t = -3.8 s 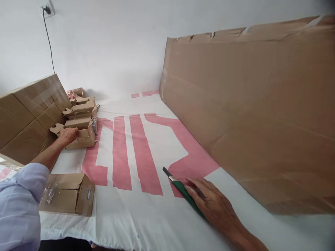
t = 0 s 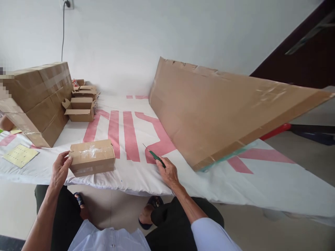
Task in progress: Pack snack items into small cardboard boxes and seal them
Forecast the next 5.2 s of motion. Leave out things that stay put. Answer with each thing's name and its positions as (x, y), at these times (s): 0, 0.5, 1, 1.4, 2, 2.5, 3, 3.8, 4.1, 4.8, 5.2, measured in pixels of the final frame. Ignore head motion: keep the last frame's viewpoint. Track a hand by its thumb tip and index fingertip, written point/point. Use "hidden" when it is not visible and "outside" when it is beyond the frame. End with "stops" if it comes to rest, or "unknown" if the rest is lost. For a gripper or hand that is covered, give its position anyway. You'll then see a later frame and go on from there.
green utility knife: (156, 157) (138, 157) (153, 147) (153, 143) (117, 150) (57, 154) (53, 152) (76, 146) (87, 145) (149, 157) (155, 162)
left hand: (72, 156)/(71, 152) (71, 154)/(73, 151) (74, 154)/(72, 148) (75, 154)/(76, 148) (75, 157)/(77, 152) (76, 158)/(79, 151) (76, 158)/(79, 151) (76, 157)/(79, 149) (75, 156)/(78, 149) (75, 158)/(78, 144) (77, 166)/(78, 140)
right hand: (157, 160)/(155, 159) (144, 158)/(143, 163) (154, 148)/(151, 153) (158, 143)/(154, 148) (132, 151)/(130, 152) (92, 145)/(95, 149) (90, 142)/(92, 146) (93, 140)/(99, 144) (100, 140)/(106, 145) (152, 162)/(151, 158) (126, 153)/(127, 144)

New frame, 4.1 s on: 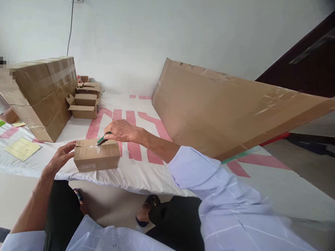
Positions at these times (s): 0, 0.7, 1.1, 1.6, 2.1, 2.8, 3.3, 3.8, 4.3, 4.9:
green utility knife: (103, 139) (151, 156) (161, 160) stops
small taped cardboard box: (97, 155) (96, 152) (97, 151) (97, 153) (106, 158) (107, 156) (106, 154) (106, 154) (107, 157) (106, 158)
green and white drink carton: hidden hidden (105, 159) (105, 159) (105, 159) (105, 159) (105, 159) (101, 158) (111, 147) (107, 135)
left hand: (80, 151)/(82, 145) (80, 153)/(82, 139) (81, 161)/(82, 135) (82, 165)/(84, 139) (101, 161)/(95, 144) (97, 161)/(87, 145) (100, 165)/(88, 143) (101, 167)/(89, 144) (97, 161)/(89, 141) (107, 143)/(109, 146)
right hand: (106, 137)/(111, 141) (153, 161)/(152, 157) (129, 151)/(130, 142) (110, 163)/(106, 134) (114, 156)/(112, 140) (127, 153)/(124, 147) (115, 153)/(113, 154) (109, 164)/(108, 162) (108, 150)/(106, 147) (110, 146)/(106, 136)

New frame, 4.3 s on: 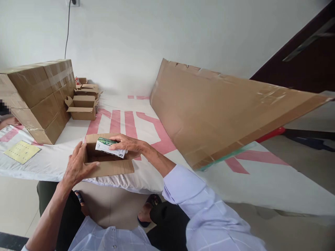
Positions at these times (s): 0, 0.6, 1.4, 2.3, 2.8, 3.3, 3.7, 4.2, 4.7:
small taped cardboard box: (107, 158) (106, 158) (106, 158) (106, 158) (106, 158) (106, 158) (104, 155) (83, 150) (79, 149)
green and white drink carton: (110, 147) (107, 136) (106, 135) (105, 125) (105, 126) (108, 126) (127, 116) (104, 129) (91, 122)
left hand: (97, 162)/(89, 142) (107, 144)/(108, 146) (109, 150)/(110, 142) (105, 139)/(106, 129) (106, 141)/(106, 129) (105, 149)/(105, 142) (97, 169)/(102, 169) (75, 160)/(79, 164) (71, 158)/(77, 160)
right hand: (108, 150)/(105, 148) (109, 147)/(105, 137) (105, 147)/(102, 137) (100, 138)/(102, 123) (102, 139)/(103, 124) (105, 139)/(106, 129) (126, 126)/(123, 120) (109, 137)/(107, 132) (96, 128)/(93, 123)

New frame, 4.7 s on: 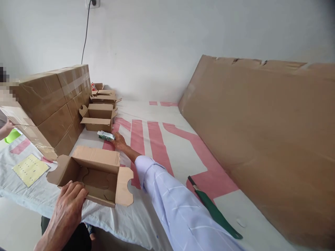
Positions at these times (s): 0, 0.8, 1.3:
small taped cardboard box: (92, 178) (109, 187) (141, 158)
green and white drink carton: (106, 137) (101, 133) (99, 135)
left hand: (80, 193)/(87, 195) (91, 201)/(99, 205) (118, 172)/(121, 178)
right hand: (112, 141)/(109, 135) (109, 138)/(109, 133) (161, 162)/(158, 160)

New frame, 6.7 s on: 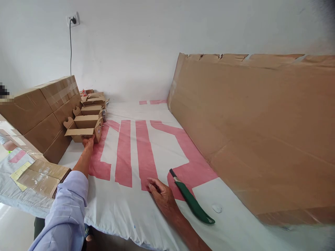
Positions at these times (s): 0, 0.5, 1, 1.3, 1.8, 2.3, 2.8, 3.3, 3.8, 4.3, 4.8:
green utility knife: (192, 202) (192, 202) (192, 202) (184, 194) (187, 195) (189, 196) (188, 196) (186, 195) (186, 195) (187, 191) (131, 183)
small taped cardboard box: (44, 178) (44, 178) (44, 178) (44, 178) (44, 178) (53, 185) (71, 187) (85, 192) (85, 191) (85, 192) (90, 192)
right hand: (147, 183)/(145, 181) (147, 183)/(144, 180) (150, 189)/(147, 185) (181, 200)/(177, 192) (188, 206)/(189, 198) (190, 208)/(191, 201) (189, 208)/(190, 200) (189, 207)/(190, 200) (188, 206)/(189, 199) (192, 204)/(189, 198) (138, 193)/(132, 197)

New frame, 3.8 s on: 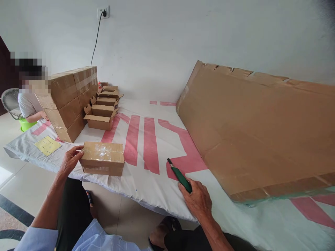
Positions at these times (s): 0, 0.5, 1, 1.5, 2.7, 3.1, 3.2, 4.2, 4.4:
green utility knife: (180, 177) (182, 172) (140, 157) (131, 148) (108, 146) (109, 144) (112, 145) (119, 146) (117, 150)
small taped cardboard box: (102, 158) (103, 158) (107, 159) (109, 160) (111, 161) (111, 161) (111, 161) (114, 162) (115, 162)
left hand: (85, 150)/(85, 148) (84, 152)/(85, 149) (87, 154)/(87, 150) (91, 155)/(90, 150) (95, 157)/(98, 150) (95, 157)/(98, 150) (95, 157)/(98, 150) (95, 155)/(99, 150) (96, 155)/(102, 150)
right hand: (180, 183)/(182, 180) (185, 179)/(183, 177) (147, 162)/(139, 167) (139, 150)/(138, 159) (114, 144)/(120, 150) (111, 143)/(118, 149) (116, 143)/(122, 149) (121, 144)/(133, 148) (121, 148)/(131, 152)

